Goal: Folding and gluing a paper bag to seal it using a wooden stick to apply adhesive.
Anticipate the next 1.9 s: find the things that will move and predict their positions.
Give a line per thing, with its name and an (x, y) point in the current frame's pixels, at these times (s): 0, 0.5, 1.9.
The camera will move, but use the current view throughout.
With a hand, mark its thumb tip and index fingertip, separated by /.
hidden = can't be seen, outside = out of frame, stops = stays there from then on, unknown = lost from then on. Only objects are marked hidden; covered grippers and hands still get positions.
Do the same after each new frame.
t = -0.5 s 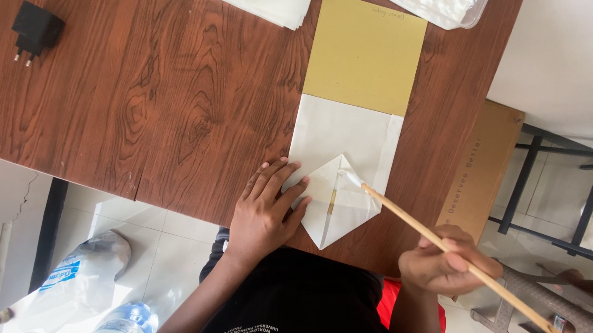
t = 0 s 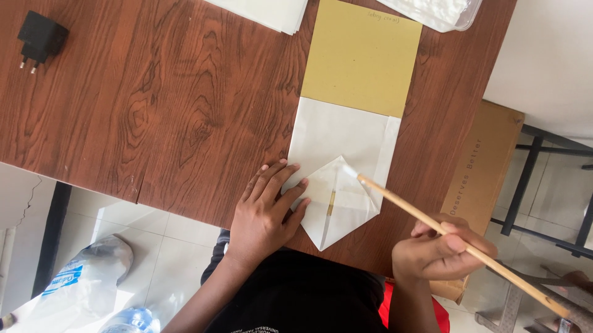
wooden glue stick: (461, 244) (459, 250) (508, 26)
left hand: (306, 195)/(304, 185) (306, 196)/(305, 185) (308, 184)/(309, 169)
right hand: (462, 242)/(455, 233) (477, 255)/(466, 242) (516, 15)/(485, 47)

